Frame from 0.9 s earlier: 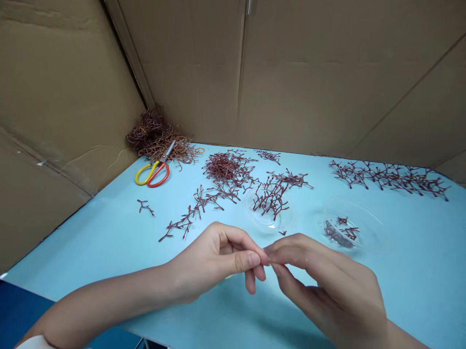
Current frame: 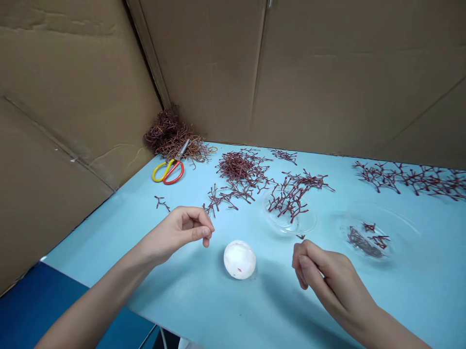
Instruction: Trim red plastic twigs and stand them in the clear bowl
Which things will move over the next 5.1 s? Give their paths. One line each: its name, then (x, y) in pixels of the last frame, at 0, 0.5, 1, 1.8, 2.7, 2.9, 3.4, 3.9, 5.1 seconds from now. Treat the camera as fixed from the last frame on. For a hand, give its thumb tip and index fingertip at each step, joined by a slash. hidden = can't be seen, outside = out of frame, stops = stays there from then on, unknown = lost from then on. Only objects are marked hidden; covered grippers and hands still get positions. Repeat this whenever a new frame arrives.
left hand: (219, 231)/(210, 237) (243, 236)/(234, 248) (291, 267)/(261, 281) (293, 313)/(270, 302) (289, 267)/(299, 267) (287, 259)/(296, 261) (294, 252)/(300, 272) (290, 252)/(293, 266) (226, 223)/(224, 235)
right hand: (301, 251)/(303, 277) (295, 263)/(296, 279) (291, 269)/(297, 291) (325, 298)/(313, 312) (329, 247)/(304, 262) (319, 251)/(299, 270) (298, 249)/(288, 279) (288, 247)/(287, 273) (277, 243)/(272, 248)

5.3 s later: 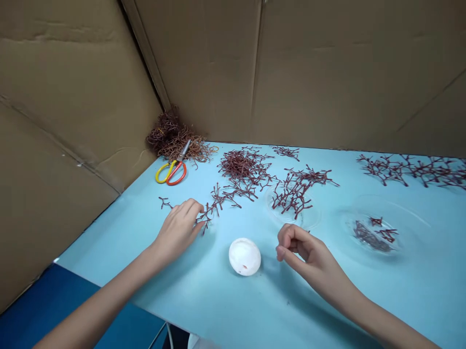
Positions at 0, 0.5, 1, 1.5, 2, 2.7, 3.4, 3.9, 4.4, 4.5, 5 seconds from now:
red plastic twig: hidden hidden (245, 245) (246, 238) (239, 247) (239, 235) (239, 246) (239, 250) (242, 249) (242, 251) (246, 251)
left hand: (202, 218)/(203, 218) (199, 222)/(204, 223) (233, 230)/(230, 232) (232, 231)/(231, 234) (228, 243)/(228, 250) (226, 230)/(224, 232) (229, 239)/(228, 246) (232, 247)/(231, 254) (231, 241)/(231, 246) (231, 240)/(232, 241) (231, 244)/(235, 252)
right hand: (274, 244)/(284, 251) (272, 249)/(277, 263) (262, 251)/(252, 245) (260, 248)/(251, 249) (256, 258)/(255, 264) (258, 246)/(248, 244) (256, 248)/(253, 257) (254, 249)/(251, 261) (261, 250)/(256, 255) (262, 250)/(257, 255) (263, 247)/(262, 253)

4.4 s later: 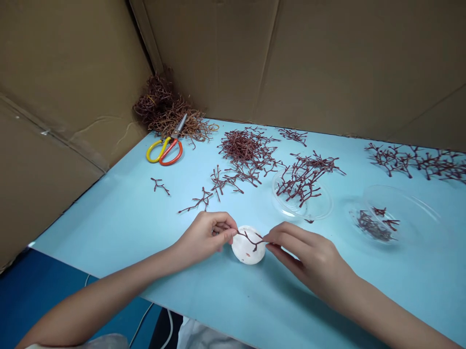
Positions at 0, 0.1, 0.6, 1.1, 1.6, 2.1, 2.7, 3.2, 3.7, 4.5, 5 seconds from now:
red plastic twig: (251, 240) (250, 242) (253, 241) (252, 243) (256, 241) (258, 238) (252, 238) (251, 240) (263, 228) (293, 179) (289, 183)
left hand: (236, 230)/(235, 234) (236, 229)/(237, 229) (235, 233)/(239, 240) (239, 237)/(235, 248) (238, 234)/(240, 238) (234, 235)/(233, 247) (231, 238)/(233, 247) (223, 237)/(230, 248) (236, 220)/(237, 232) (280, 171)/(276, 176) (257, 171)/(248, 165)
right hand: (272, 242)/(265, 246) (273, 241)/(265, 246) (273, 237)/(269, 242) (273, 236)/(265, 244) (280, 239)/(277, 241) (283, 240)/(277, 248) (272, 246)/(269, 253) (268, 247)/(265, 252) (289, 235)/(280, 240) (340, 269)/(318, 248) (327, 276)/(311, 260)

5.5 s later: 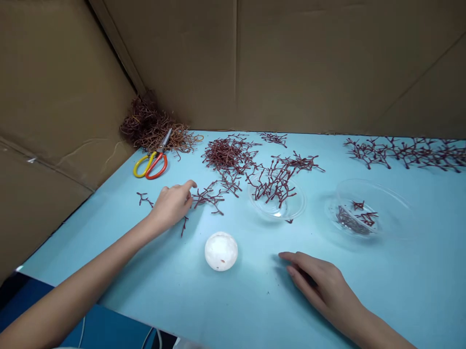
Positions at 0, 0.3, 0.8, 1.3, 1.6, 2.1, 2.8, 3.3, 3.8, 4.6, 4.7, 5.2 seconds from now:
red plastic twig: hidden (201, 191) (225, 219) (212, 245) (211, 248) (211, 250) (217, 249) (220, 247) (219, 245) (206, 247) stops
left hand: (188, 194)/(194, 188) (186, 181)/(191, 184) (209, 218)/(211, 222) (202, 248)/(210, 253) (203, 253)/(209, 262) (204, 254)/(209, 262) (204, 245)/(208, 252) (209, 250)/(211, 259) (206, 245)/(208, 253) (190, 234)/(192, 244) stops
right hand: (291, 266)/(279, 261) (290, 259)/(278, 256) (252, 230)/(245, 220) (240, 238)/(234, 251) (235, 240)/(228, 253) (234, 240)/(232, 255) (244, 247)/(236, 246) (234, 240)/(237, 243) (237, 238)/(237, 241) (229, 243)/(230, 250) (228, 244)/(230, 252) (230, 245)/(233, 256)

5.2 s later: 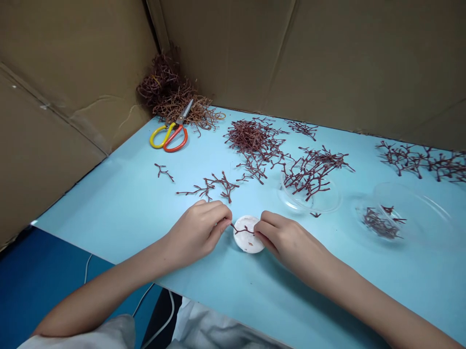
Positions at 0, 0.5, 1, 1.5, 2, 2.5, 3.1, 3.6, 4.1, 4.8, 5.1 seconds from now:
red plastic twig: (242, 230) (246, 226) (240, 231) (239, 231) (239, 229) (237, 231) (258, 225) (256, 228) (256, 231) (267, 233) (266, 232)
left hand: (228, 216)/(227, 227) (226, 215)/(227, 224) (225, 220)/(227, 230) (225, 225)/(227, 235) (221, 222)/(224, 233) (215, 222)/(217, 229) (232, 218)/(234, 225) (235, 222)/(237, 231) (226, 230)/(236, 233) (235, 223)/(236, 234) (236, 221)/(236, 232)
right hand: (260, 231)/(261, 242) (265, 226)/(263, 235) (256, 231)/(256, 240) (255, 231)/(256, 241) (257, 227)/(255, 235) (254, 230)/(254, 241) (287, 221)/(279, 226) (274, 218)/(271, 226) (266, 220)/(264, 230) (286, 224)/(283, 235) (284, 224)/(282, 236)

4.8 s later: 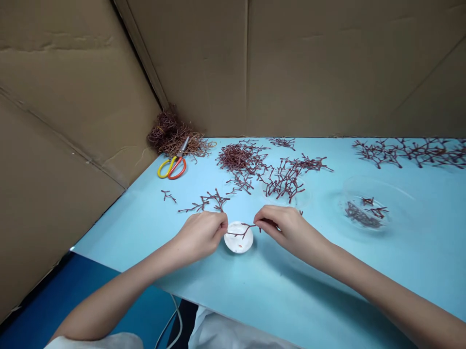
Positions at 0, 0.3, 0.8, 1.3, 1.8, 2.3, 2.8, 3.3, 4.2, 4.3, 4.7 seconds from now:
red plastic twig: (244, 231) (243, 230) (242, 238) (246, 228) (260, 200) (277, 180) (279, 183) hidden hidden hidden hidden
red plastic twig: hidden hidden hidden hidden hidden hidden hidden (222, 196) (237, 202) (237, 207) (230, 219)
left hand: (219, 226)/(222, 236) (220, 225)/(222, 235) (227, 234)/(227, 242) (223, 225)/(223, 233) (233, 190)/(234, 196) (260, 176)/(258, 182) (246, 163)/(250, 157) (218, 198)/(222, 200) (220, 199)/(219, 206) (221, 206)/(221, 213) (216, 226)/(214, 235)
right hand: (257, 221)/(256, 230) (256, 222)/(256, 231) (247, 224)/(248, 235) (259, 218)/(261, 228) (308, 231)/(297, 226) (321, 245)/(311, 246) (324, 248)/(311, 249) (318, 246)/(306, 249) (298, 233)/(283, 225) (275, 227)/(262, 215) (245, 216)/(247, 222)

